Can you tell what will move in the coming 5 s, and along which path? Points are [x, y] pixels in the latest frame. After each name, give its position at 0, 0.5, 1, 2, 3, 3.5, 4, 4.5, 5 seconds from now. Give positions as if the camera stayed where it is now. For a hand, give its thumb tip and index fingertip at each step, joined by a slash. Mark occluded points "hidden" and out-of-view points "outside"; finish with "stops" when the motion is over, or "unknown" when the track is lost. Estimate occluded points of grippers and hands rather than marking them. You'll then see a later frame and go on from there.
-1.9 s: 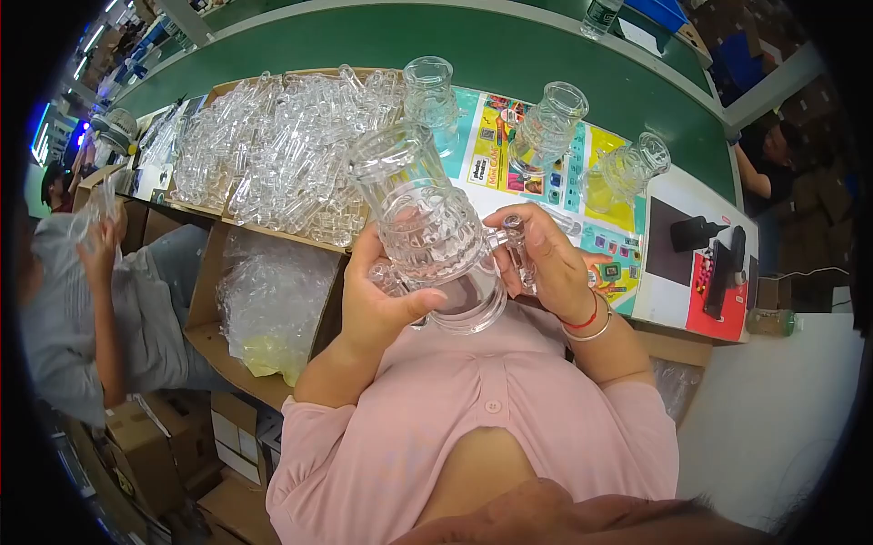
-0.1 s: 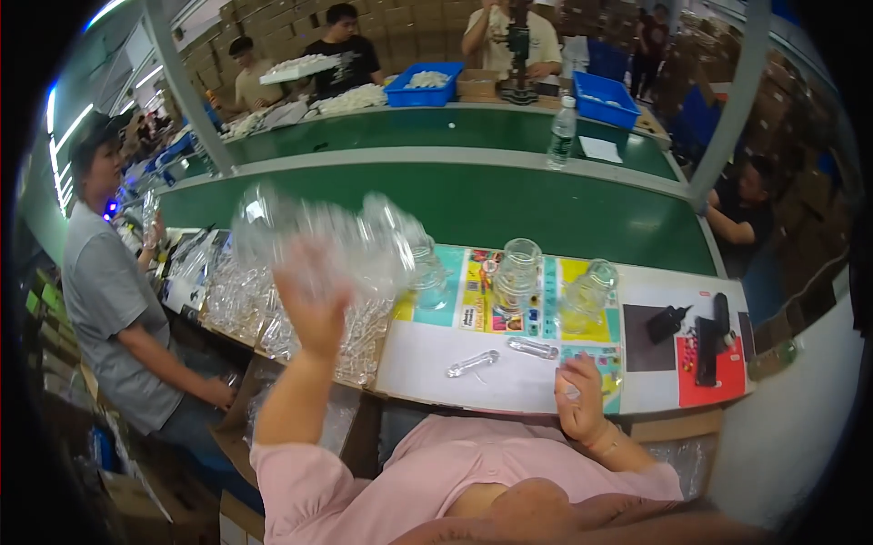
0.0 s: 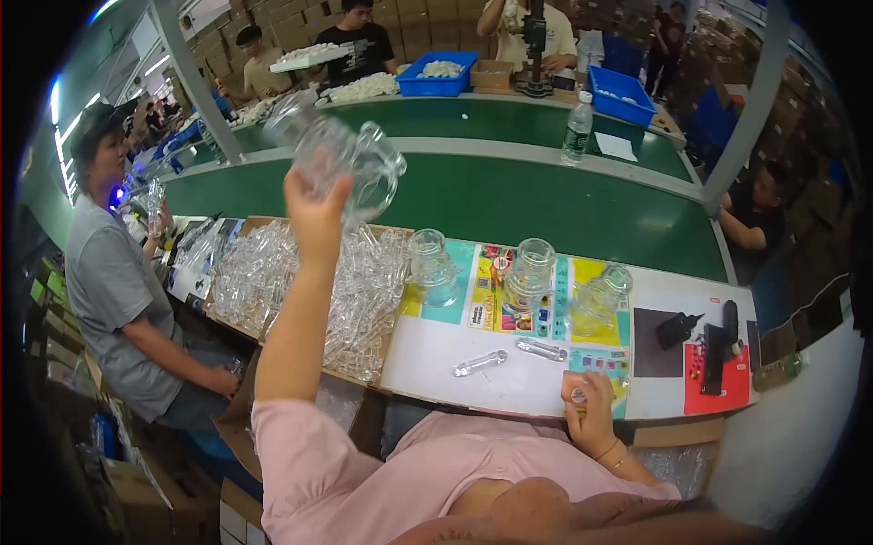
clear plastic robot-shaped body with arms: [338, 161] [430, 183] [412, 205] stops
clear plastic robot-shaped body: [432, 267] [432, 267] [427, 268] [386, 379] [445, 397] [509, 519] [451, 354] [460, 377] [463, 373]
small clear plastic arm piece: [480, 364] [480, 364] [480, 364] [467, 362] [508, 405] [485, 412] [464, 417] [445, 422] [434, 409]
small clear plastic arm piece: [542, 350] [542, 350] [542, 350] [542, 350] [542, 350] [542, 350] [542, 350] [542, 350] [521, 362]
left hand: [351, 182]/[318, 162] [434, 198]/[412, 168] [422, 290]/[407, 250] [361, 394]/[393, 362] [465, 450]/[428, 361] [476, 513]/[504, 495] [468, 439]/[433, 360] [445, 400]/[447, 362] [467, 413]/[447, 359]
right hand: [572, 407]/[581, 386] [567, 405]/[572, 389] [563, 394]/[569, 371] [470, 376]/[472, 354] [519, 402]/[498, 383] [551, 498]/[490, 478] [489, 417]/[517, 362] [503, 397]/[499, 364] [516, 368]/[515, 340]

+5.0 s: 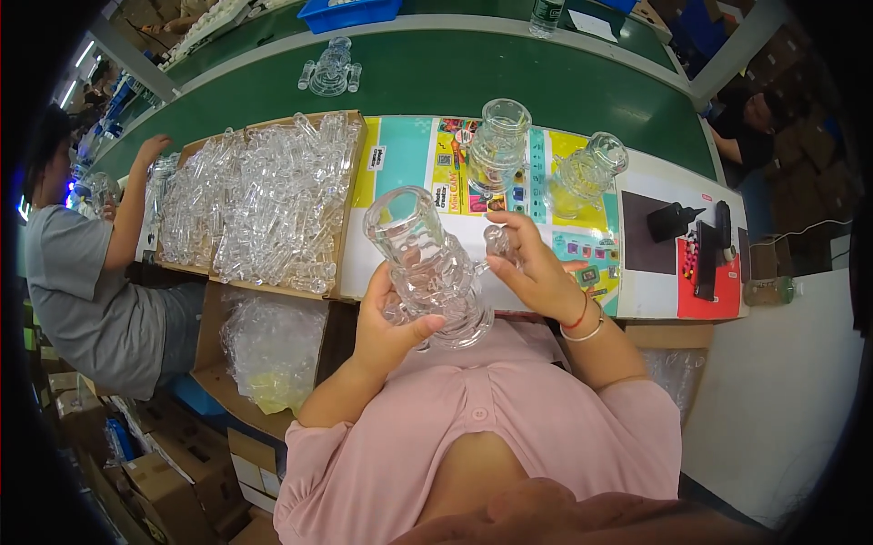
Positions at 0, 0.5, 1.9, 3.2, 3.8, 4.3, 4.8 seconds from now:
clear plastic robot-shaped body: [430, 270] [419, 282] [456, 283] [433, 54] [396, 73] stops
small clear plastic arm piece: [401, 317] [394, 328] hidden hidden [377, 81] stops
small clear plastic arm piece: [502, 249] [494, 272] [506, 302] [459, 75] [433, 74] stops
left hand: [441, 320]/[412, 251] [443, 335]/[406, 258] [463, 348]/[451, 262] [447, 64]/[428, 52] [349, 116]/[344, 87] [217, 224]/[219, 227] [191, 196]/[194, 186]
right hand: [496, 257]/[493, 223] [515, 285]/[488, 230] [517, 231]/[474, 208] [546, 300]/[549, 279] [556, 297]/[557, 280] [557, 287]/[554, 273] [562, 285]/[565, 271]

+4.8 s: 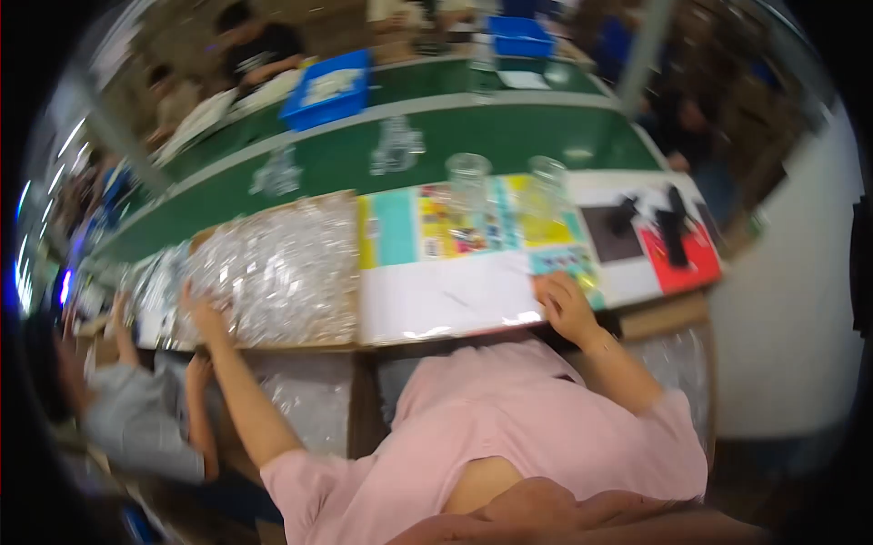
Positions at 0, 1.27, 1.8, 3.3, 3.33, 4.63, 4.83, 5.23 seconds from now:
small clear plastic arm piece: hidden [396, 368] [454, 357] [456, 321] [455, 320] [459, 340] [455, 336] [448, 327]
black glue bottle with nozzle: [622, 215] [600, 282] [558, 262] [534, 304] [534, 305] [534, 375] [539, 372] [538, 335]
left hand: [200, 292]/[201, 283] [383, 386]/[369, 361] [452, 386]/[433, 360] [454, 358]/[438, 336] [454, 359]/[438, 336] [450, 359]/[424, 335] [450, 357]/[421, 334] [453, 352]/[428, 331]
right hand: [548, 299]/[547, 287] [599, 301]/[604, 271] [594, 245]/[566, 242] [552, 306]/[530, 263] [553, 308]/[530, 264] [535, 373]/[541, 362] [541, 392]/[548, 364] [538, 367]/[539, 316]

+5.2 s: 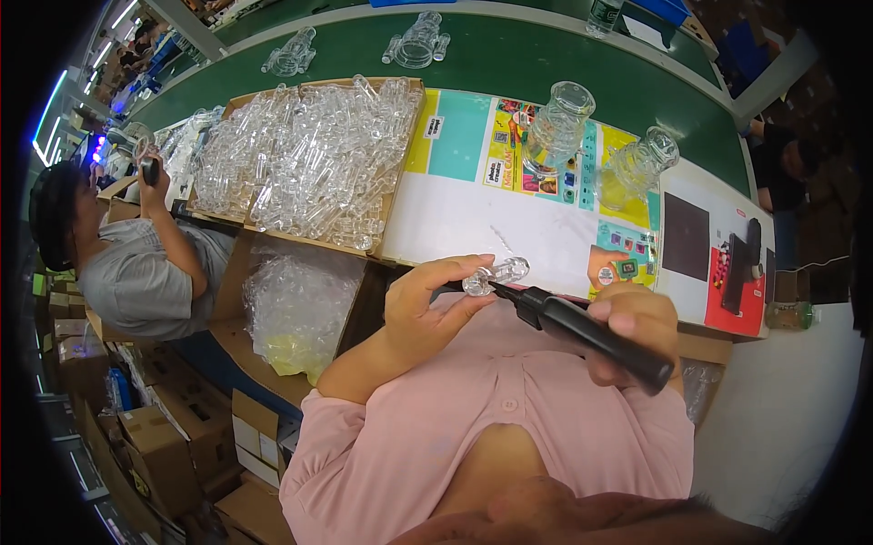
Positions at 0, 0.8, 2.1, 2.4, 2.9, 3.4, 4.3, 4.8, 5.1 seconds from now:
small clear plastic arm piece: [495, 275] [460, 142] [468, 153] stops
small clear plastic arm piece: hidden hidden [502, 237] [487, 228] [543, 244] [536, 242] [534, 252] [526, 259] [525, 281]
black glue bottle with nozzle: [593, 337] [642, 244] [636, 255] [637, 245] [650, 251] [635, 294] [633, 294] [605, 348] [621, 341]
left hand: [488, 300]/[469, 268] [467, 148]/[456, 129] [502, 244]/[507, 219] [473, 245]/[472, 220] [519, 275]/[510, 240] [512, 284]/[495, 255] [505, 283]/[507, 258] [505, 282]/[506, 249] [507, 299]/[497, 250]
right hand: [575, 372]/[609, 321] [661, 236]/[650, 233] [658, 243]/[643, 247] [660, 231]/[645, 236] [689, 245]/[655, 219] [642, 313]/[649, 253] [638, 308]/[642, 257] [583, 355]/[626, 324] [599, 362]/[641, 323]

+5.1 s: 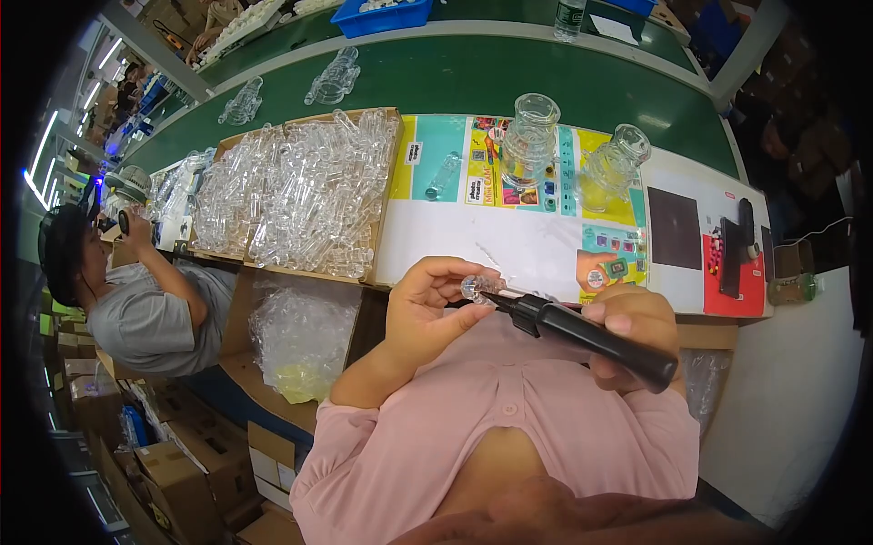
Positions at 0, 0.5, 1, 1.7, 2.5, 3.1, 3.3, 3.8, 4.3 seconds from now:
small clear plastic arm piece: [502, 293] [506, 288] [496, 272] [513, 283] [515, 280] [510, 279] [506, 274] [521, 287] [516, 323]
black glue bottle with nozzle: [595, 342] [569, 363] [569, 369] [605, 305] [595, 325] [581, 340] [571, 356] [621, 245] [635, 272]
left hand: [487, 312]/[472, 267] [485, 309]/[465, 274] [482, 301]/[458, 274] [486, 312]/[462, 281] [484, 310]/[457, 282] [485, 306]/[460, 275] [483, 302]/[457, 274] [500, 303]/[487, 266] [494, 298]/[504, 272]
right hand: [576, 364]/[611, 322] [573, 361]/[584, 354] [572, 365]/[586, 363] [605, 327]/[610, 273] [584, 346]/[612, 296] [577, 350]/[600, 320] [575, 355]/[587, 343] [655, 234]/[638, 200] [656, 272]/[662, 224]

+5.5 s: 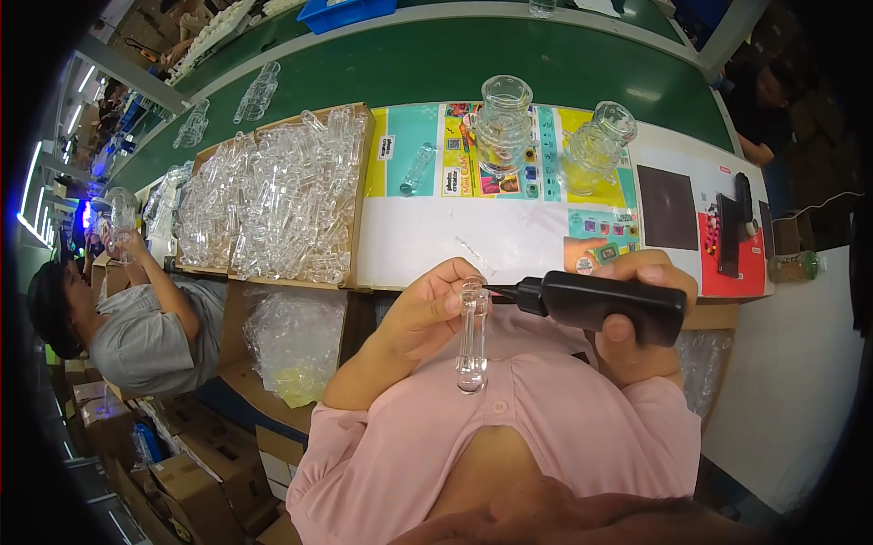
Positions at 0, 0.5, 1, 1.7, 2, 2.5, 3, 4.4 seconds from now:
clear plastic robot-shaped body: [502, 124] [502, 124] [502, 124] [502, 124] [500, 124] [502, 222] [499, 235] [344, 278]
small clear plastic arm piece: [472, 335] [495, 298] [519, 254] [558, 253] [582, 248] [561, 264] [551, 275] [431, 277]
black glue bottle with nozzle: [604, 305] [690, 202] [692, 222] [684, 230] stops
left hand: [455, 298]/[476, 283] [478, 271]/[498, 251] [510, 233]/[524, 225] [541, 238]/[531, 215] [506, 164]/[462, 114] [512, 305]/[478, 205] [512, 316]/[480, 217] [369, 311]/[368, 249]
right hand: [595, 319]/[647, 264] [699, 223]/[691, 196] [678, 218]/[693, 212] [570, 267]/[576, 228] [604, 234]/[599, 206] [577, 261]/[577, 221] [547, 284]/[560, 247] [426, 301]/[398, 253]

